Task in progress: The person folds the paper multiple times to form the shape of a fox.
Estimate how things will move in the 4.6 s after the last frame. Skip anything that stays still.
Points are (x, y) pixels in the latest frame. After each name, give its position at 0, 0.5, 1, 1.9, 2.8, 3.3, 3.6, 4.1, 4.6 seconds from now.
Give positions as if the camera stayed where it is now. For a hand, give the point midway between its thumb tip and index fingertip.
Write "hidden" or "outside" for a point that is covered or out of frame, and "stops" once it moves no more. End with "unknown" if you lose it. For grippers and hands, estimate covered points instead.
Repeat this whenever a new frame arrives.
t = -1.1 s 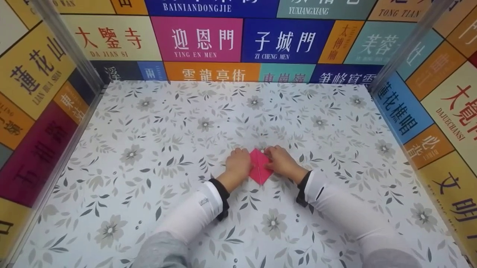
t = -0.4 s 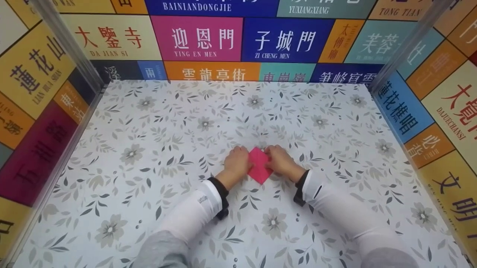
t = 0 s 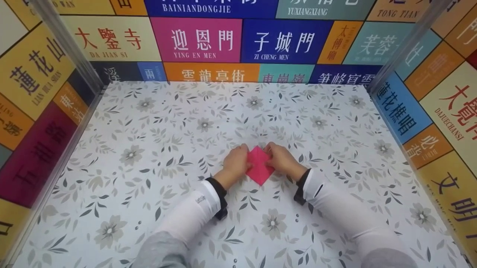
pink folded origami paper: (259, 165) (260, 159) (257, 147) (256, 147) (255, 154) stops
left hand: (254, 155) (256, 149) (253, 138) (253, 143) (254, 155) (252, 158) (252, 157) (252, 157) (252, 153)
right hand: (270, 154) (271, 147) (271, 136) (269, 142) (270, 154) (266, 158) stops

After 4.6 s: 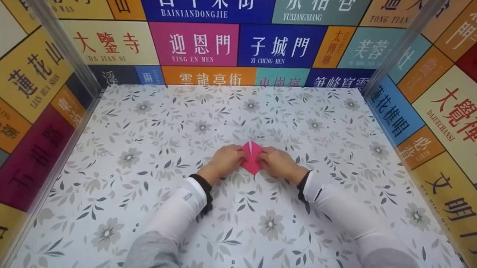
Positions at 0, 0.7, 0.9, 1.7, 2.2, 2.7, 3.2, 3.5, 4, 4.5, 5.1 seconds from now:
left hand: (249, 155) (238, 135) (229, 131) (192, 127) (183, 127) (185, 130) (189, 133) unknown
right hand: (263, 157) (268, 143) (273, 136) (306, 128) (310, 132) (309, 133) unknown

